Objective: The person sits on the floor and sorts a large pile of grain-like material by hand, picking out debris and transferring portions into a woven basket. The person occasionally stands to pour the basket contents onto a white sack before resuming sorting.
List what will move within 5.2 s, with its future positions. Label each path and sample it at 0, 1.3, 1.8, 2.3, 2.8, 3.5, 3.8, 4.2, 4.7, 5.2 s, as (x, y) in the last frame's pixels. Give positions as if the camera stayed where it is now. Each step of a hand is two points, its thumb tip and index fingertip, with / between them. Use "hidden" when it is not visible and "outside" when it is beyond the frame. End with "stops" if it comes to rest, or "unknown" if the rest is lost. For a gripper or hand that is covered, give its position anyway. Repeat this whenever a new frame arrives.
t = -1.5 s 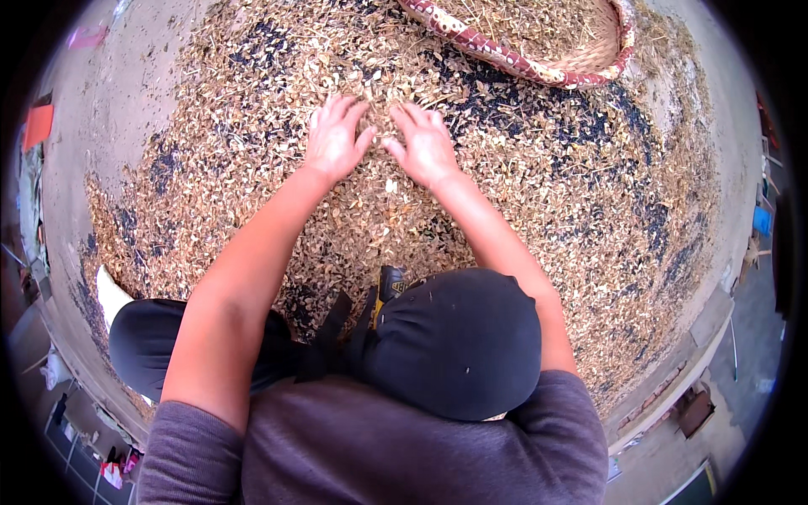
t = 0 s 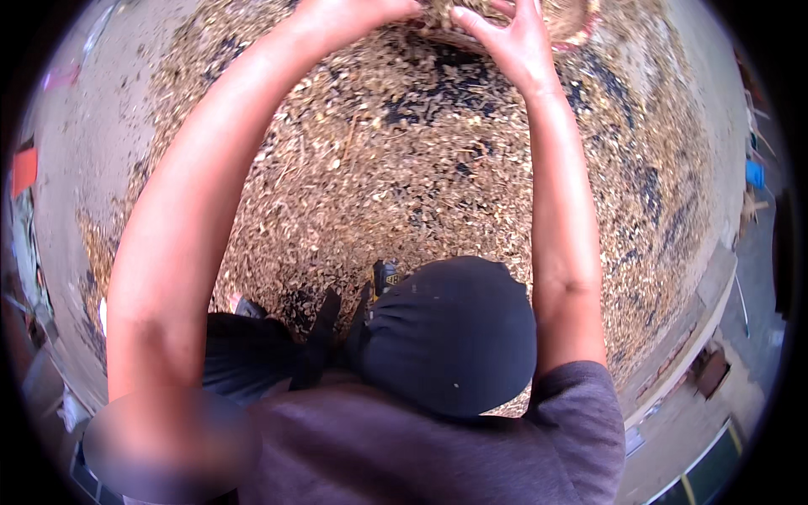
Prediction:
left hand: (406, 8)/outside (413, 256)/(436, 241) (411, 260)/(436, 242) (408, 251)/(437, 236) (396, 246)/(432, 228) (412, 201)/(445, 186) (414, 209)/(447, 190) (458, 236)/(495, 201) (417, 252)/(470, 224) (492, 145)/(496, 95)
right hand: (458, 11)/outside (437, 268)/(470, 226) (510, 341)/(523, 360) (533, 316)/(554, 319) (516, 252)/(536, 242) (546, 316)/(565, 319) (559, 330)/(567, 340) (536, 217)/(544, 204) (450, 298)/(490, 260) (566, 169)/(586, 164)

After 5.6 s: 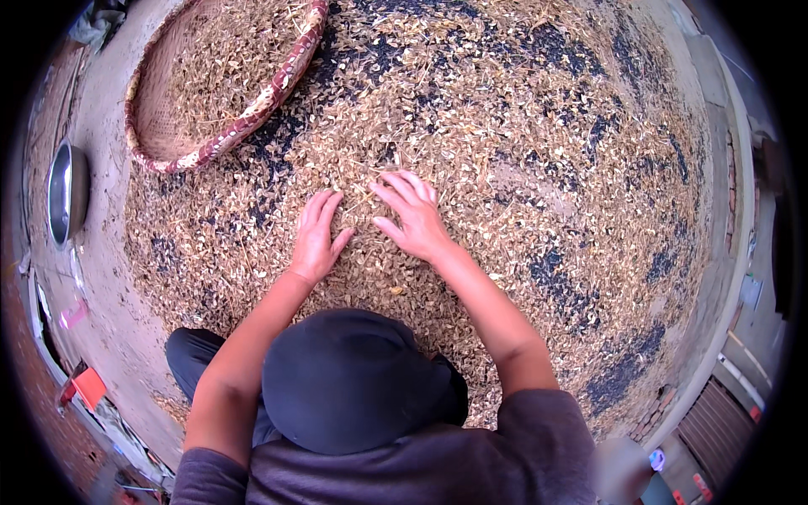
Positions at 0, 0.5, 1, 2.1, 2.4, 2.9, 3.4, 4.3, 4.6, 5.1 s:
left hand: (350, 228)/(337, 192) (350, 199)/(342, 181) (284, 162)/(287, 149) (348, 291)/(326, 239) (345, 285)/(321, 222) (324, 237)/(313, 184) (238, 152)/(231, 139) (314, 270)/(290, 220) (326, 266)/(301, 210) (345, 245)/(330, 192)
right hand: (375, 217)/(378, 179) (372, 233)/(384, 164) (291, 196)/(287, 140) (378, 280)/(362, 242) (414, 269)/(414, 201) (333, 241)/(316, 184) (331, 87)/(353, 65) (491, 259)/(516, 215) (472, 254)/(492, 203) (378, 234)/(361, 183)

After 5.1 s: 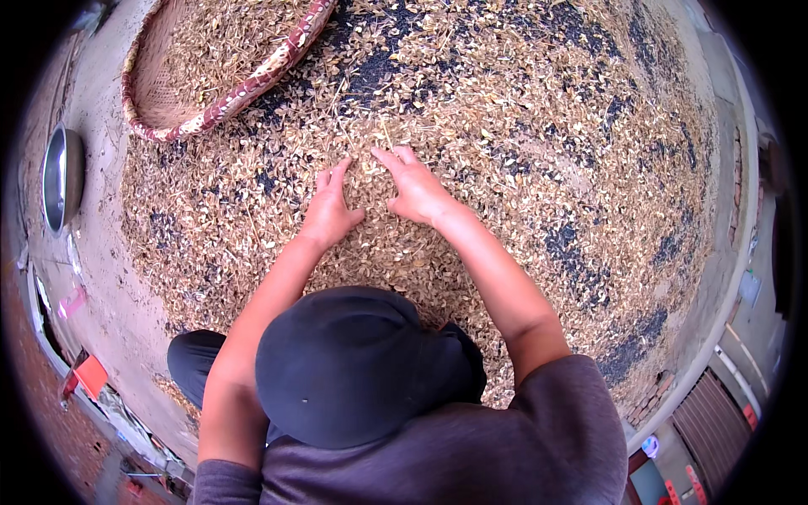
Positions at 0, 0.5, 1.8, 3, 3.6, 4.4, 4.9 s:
left hand: (360, 213)/(344, 157) (274, 113)/(258, 77) (364, 251)/(356, 202) (259, 123)/(243, 81) (308, 212)/(310, 198) (338, 222)/(343, 211) (378, 270)/(392, 258)
right hand: (395, 201)/(378, 148) (288, 112)/(269, 62) (391, 241)/(384, 198) (263, 102)/(260, 73) (369, 183)/(358, 181) (454, 145)/(444, 138) (454, 172)/(457, 180)

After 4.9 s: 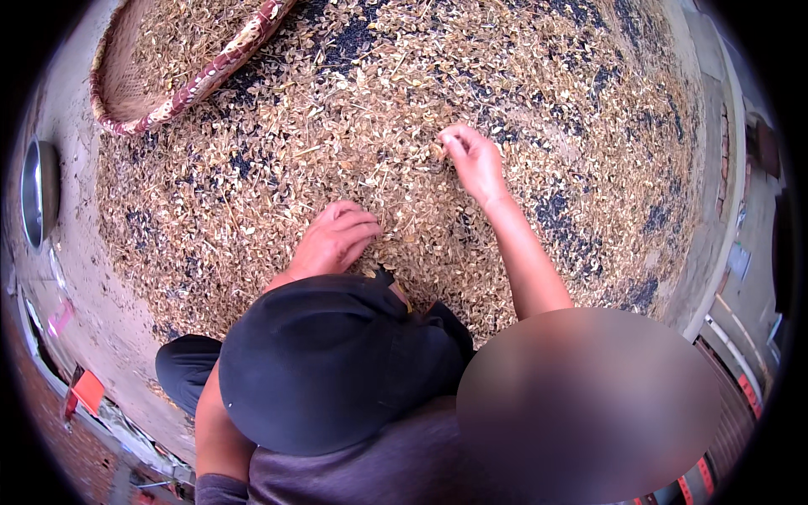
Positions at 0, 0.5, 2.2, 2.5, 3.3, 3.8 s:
round woven basket with red patterned rim: (192, 35) (192, 35) (192, 35) (192, 35) (177, 19) (71, 216)
left hand: (363, 242)/(378, 228) (320, 190)/(331, 161) (345, 224)/(329, 170) (275, 164)/(252, 106) (237, 472)/(215, 446) (263, 463)/(257, 445)
right hand: (437, 136)/(440, 145) (476, 163)/(496, 130) (367, 215)/(336, 162) (292, 158)/(262, 100) (301, 10)/(294, 18) (243, 164)/(272, 152)

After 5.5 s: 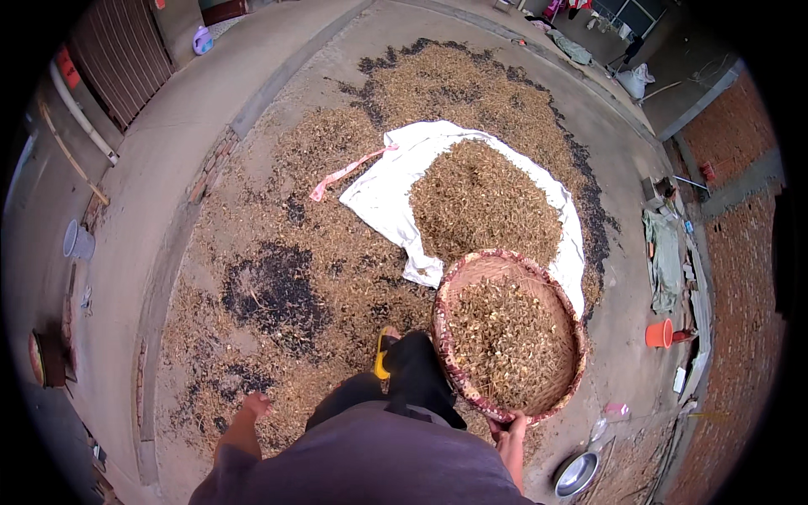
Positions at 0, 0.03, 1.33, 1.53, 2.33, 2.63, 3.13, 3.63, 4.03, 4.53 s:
round woven basket with red patterned rim: (510, 336) (506, 332) (420, 227) (406, 215) (404, 168) (414, 163) (415, 142) (456, 130) (454, 150) (438, 121)
left hand: (266, 399)/(267, 402) (266, 399)/(267, 402) (213, 235)/(215, 236) (249, 165)/(251, 164) (384, 118)/(395, 121) (413, 113)/(423, 117) (417, 103)/(426, 107) (463, 71)/(472, 76) (461, 89)/(464, 95) (442, 62)/(449, 69)
right hand: (513, 409)/(508, 410) (511, 404)/(506, 405) (396, 241)/(390, 243) (375, 224)/(371, 224) (398, 178)/(387, 178) (427, 175)/(399, 182) (406, 121)/(413, 136) (468, 80)/(483, 93) (475, 94)/(480, 110) (453, 67)/(458, 79)

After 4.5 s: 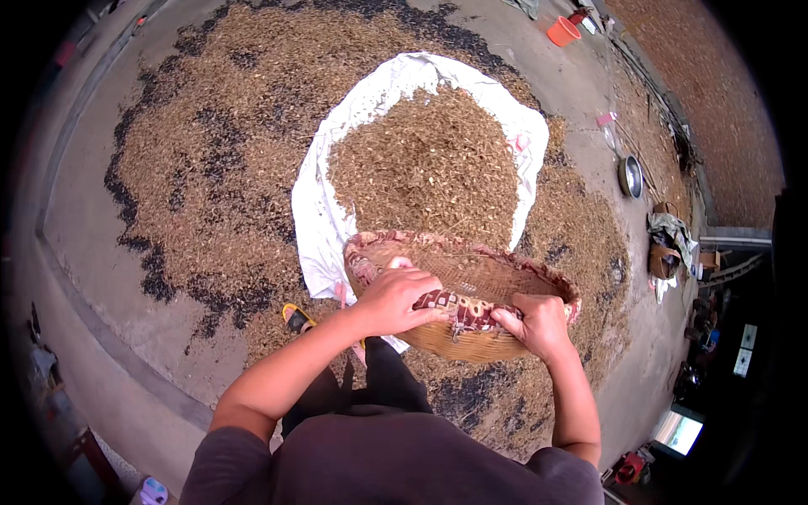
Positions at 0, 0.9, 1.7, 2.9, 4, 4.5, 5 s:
round woven basket with red patterned rim: (460, 295) (349, 241) (266, 103) (266, 103) (266, 103) (266, 103) hidden
left hand: (438, 317)/(431, 293) (207, 388)/(210, 388) (170, 370)/(175, 371) (89, 303)/(92, 305) (81, 197)/(81, 198) (90, 163)/(90, 165) (106, 210)/(114, 204)
right hand: (492, 318)/(515, 313) (310, 277)/(334, 236) (226, 165)/(233, 159) (172, 286)/(175, 288) (114, 261)/(123, 262) (91, 256)/(98, 258) (145, 263)/(160, 267)

